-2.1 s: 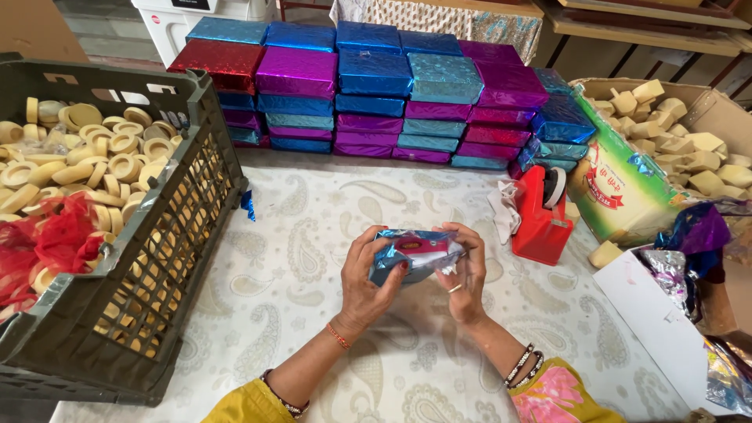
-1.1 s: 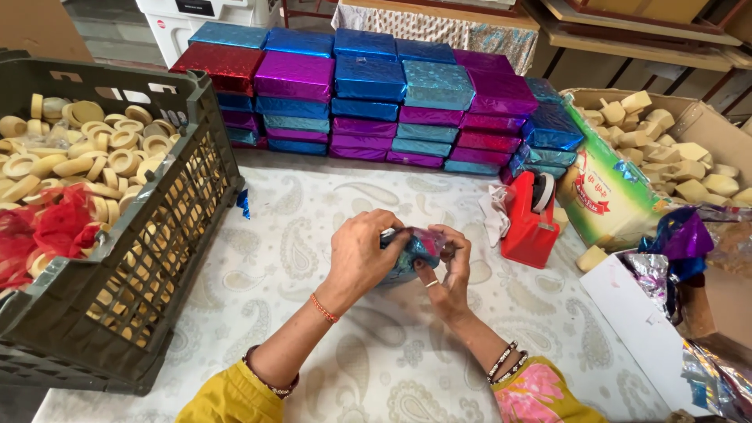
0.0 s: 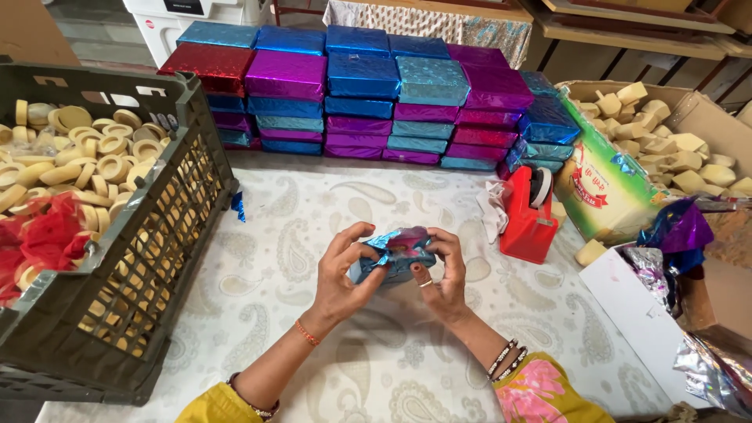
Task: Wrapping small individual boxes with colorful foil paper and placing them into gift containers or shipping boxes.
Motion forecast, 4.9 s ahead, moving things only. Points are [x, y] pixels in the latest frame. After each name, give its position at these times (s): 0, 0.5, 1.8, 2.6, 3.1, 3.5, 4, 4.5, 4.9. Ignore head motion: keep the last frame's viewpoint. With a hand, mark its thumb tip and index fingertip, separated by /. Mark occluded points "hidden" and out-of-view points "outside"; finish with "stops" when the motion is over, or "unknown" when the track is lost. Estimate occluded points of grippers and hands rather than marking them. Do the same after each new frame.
left hand: [383, 269]/[375, 260] [387, 263]/[383, 252] [391, 259]/[378, 232] [405, 270]/[400, 249] [393, 269]/[403, 255] [387, 270]/[407, 264] [384, 270]/[404, 268] [399, 273]/[401, 257] [390, 261]/[390, 238]
right hand: [412, 266]/[429, 246] [419, 263]/[417, 250] [417, 257]/[424, 252] [420, 265]/[424, 253] [416, 262]/[420, 256] [421, 269]/[417, 264] [414, 269]/[417, 265] [412, 265]/[421, 254] [418, 263]/[420, 242]

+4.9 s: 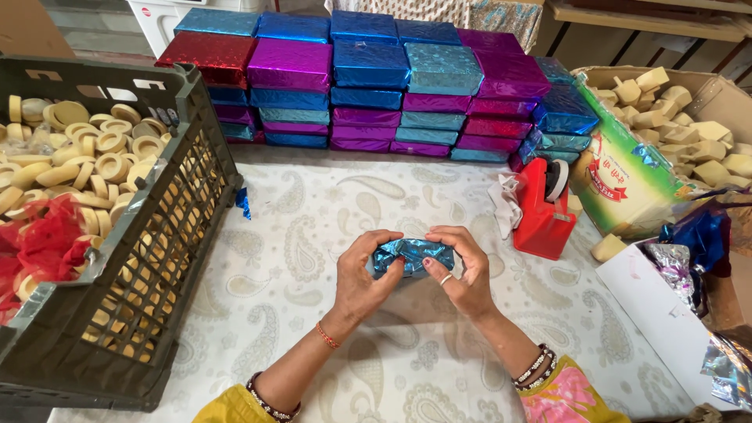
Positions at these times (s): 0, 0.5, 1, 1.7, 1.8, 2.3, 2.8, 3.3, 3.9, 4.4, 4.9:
small box wrapped in light blue foil: [412, 257] [412, 259] [413, 256] [411, 246] [411, 244] [413, 244] [400, 247] [409, 245] [412, 244] stops
left hand: [398, 260]/[398, 237] [397, 259]/[402, 250] [395, 254]/[396, 247] [402, 262]/[399, 240] [403, 260]/[399, 237] [403, 258]/[400, 238] [387, 256]/[369, 219] [398, 258]/[399, 238] [397, 258]/[399, 235] [396, 262]/[400, 241] [400, 263]/[403, 242]
right hand: [427, 262]/[429, 240] [428, 257]/[432, 249] [417, 274]/[425, 246] [423, 255]/[424, 238] [422, 255]/[425, 238] [421, 255]/[424, 230] [421, 254]/[420, 232] [420, 253]/[423, 232] [423, 253]/[426, 233] [439, 249]/[437, 230] [438, 246]/[439, 235]

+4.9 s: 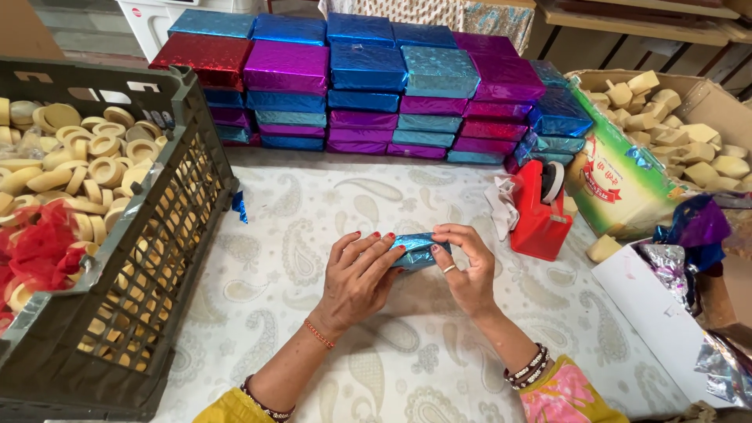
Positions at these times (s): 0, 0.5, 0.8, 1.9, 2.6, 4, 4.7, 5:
right hand: [435, 249]/[436, 238] [430, 253]/[432, 244] [422, 258]/[425, 239] [581, 229]/[584, 221] [564, 209]/[571, 217] [569, 212]/[568, 211] [565, 226]/[572, 225] [561, 233]/[570, 233]

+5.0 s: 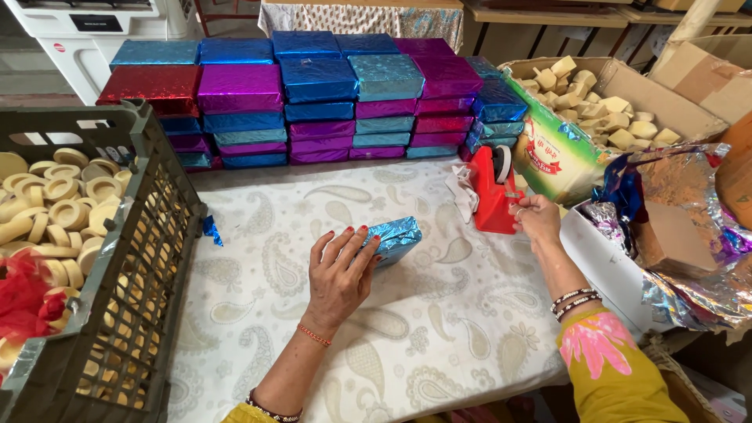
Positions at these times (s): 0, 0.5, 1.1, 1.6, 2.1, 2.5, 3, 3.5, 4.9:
small box wrapped in light blue foil: [390, 241] [390, 241] [390, 240] [390, 237] [390, 236] [383, 236] [383, 239] [387, 236] [377, 232]
piece of clear tape: hidden hidden [515, 201] [515, 202] [455, 225] [390, 234] [389, 235] hidden hidden
left hand: [375, 253]/[375, 238] [375, 254]/[375, 239] [375, 253]/[376, 238] [375, 252]/[375, 236] [374, 254]/[376, 237] [373, 256]/[374, 240] [375, 257]/[373, 240] [376, 257]/[375, 240] [357, 252]/[323, 215]
right hand: [511, 206]/[518, 204] [520, 193]/[514, 207] [514, 204]/[512, 209] [517, 208]/[516, 209] [459, 220]/[454, 224] [392, 235]/[398, 244] [391, 238]/[402, 244] [400, 243]/[428, 251] [388, 254]/[397, 225]

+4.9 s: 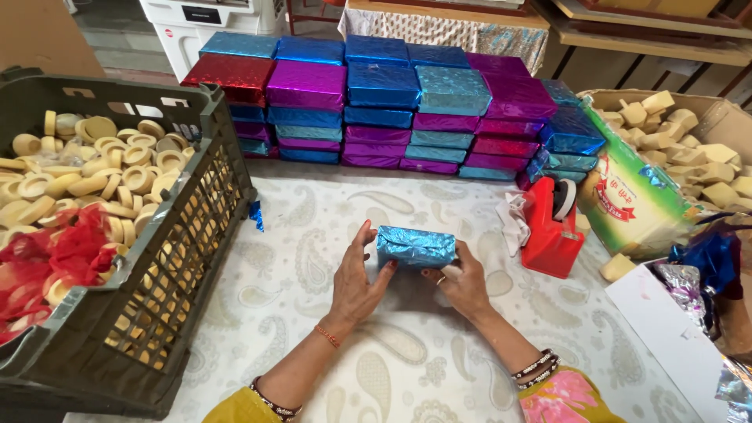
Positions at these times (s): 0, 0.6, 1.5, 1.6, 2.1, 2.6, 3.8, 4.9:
small box wrapped in light blue foil: [416, 248] [419, 243] [408, 237] [410, 239] [416, 263] [423, 266] [414, 240] [629, 70]
left hand: [393, 264]/[365, 220] [381, 250]/[390, 259] [386, 264]/[370, 240] [389, 265]/[374, 242] [390, 274]/[387, 247] [400, 277]/[395, 262] [383, 257]/[364, 228] [461, 278]/[463, 257]
right hand: [424, 272]/[438, 245] [438, 262]/[430, 253] [470, 239]/[453, 228] [457, 247]/[449, 231] [440, 269]/[446, 243] [438, 267]/[456, 244] [451, 247]/[451, 239] [663, 82]/[663, 88]

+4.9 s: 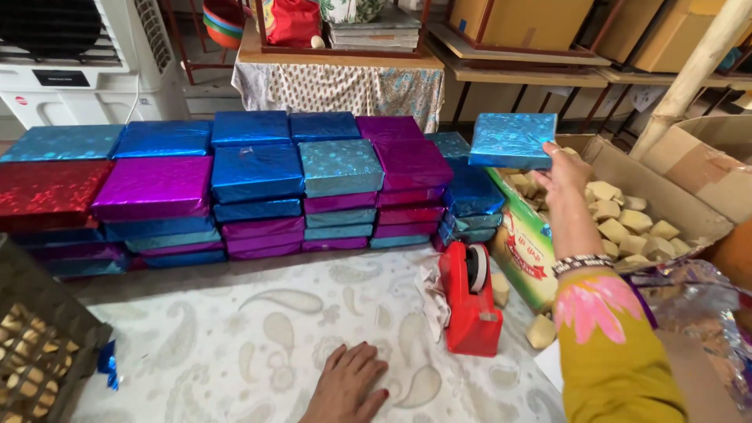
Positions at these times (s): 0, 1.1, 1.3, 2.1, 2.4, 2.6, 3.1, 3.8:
small box wrapped in light blue foil: [512, 140] [452, 134] [455, 132] [452, 131] [452, 141] stops
left hand: [381, 396]/[381, 365] [379, 375]/[382, 370] [379, 376]/[381, 371] [392, 390]/[385, 370] [392, 390]/[386, 371] [391, 395]/[386, 372] [384, 404]/[382, 379] [380, 393]/[380, 374]
right hand: [546, 144]/[548, 148] [464, 156]/[489, 127] [464, 155]/[490, 126] [478, 158]/[483, 132] [487, 141]/[492, 124] [500, 135]/[509, 123] [415, 394]/[390, 376] outside/[420, 414]

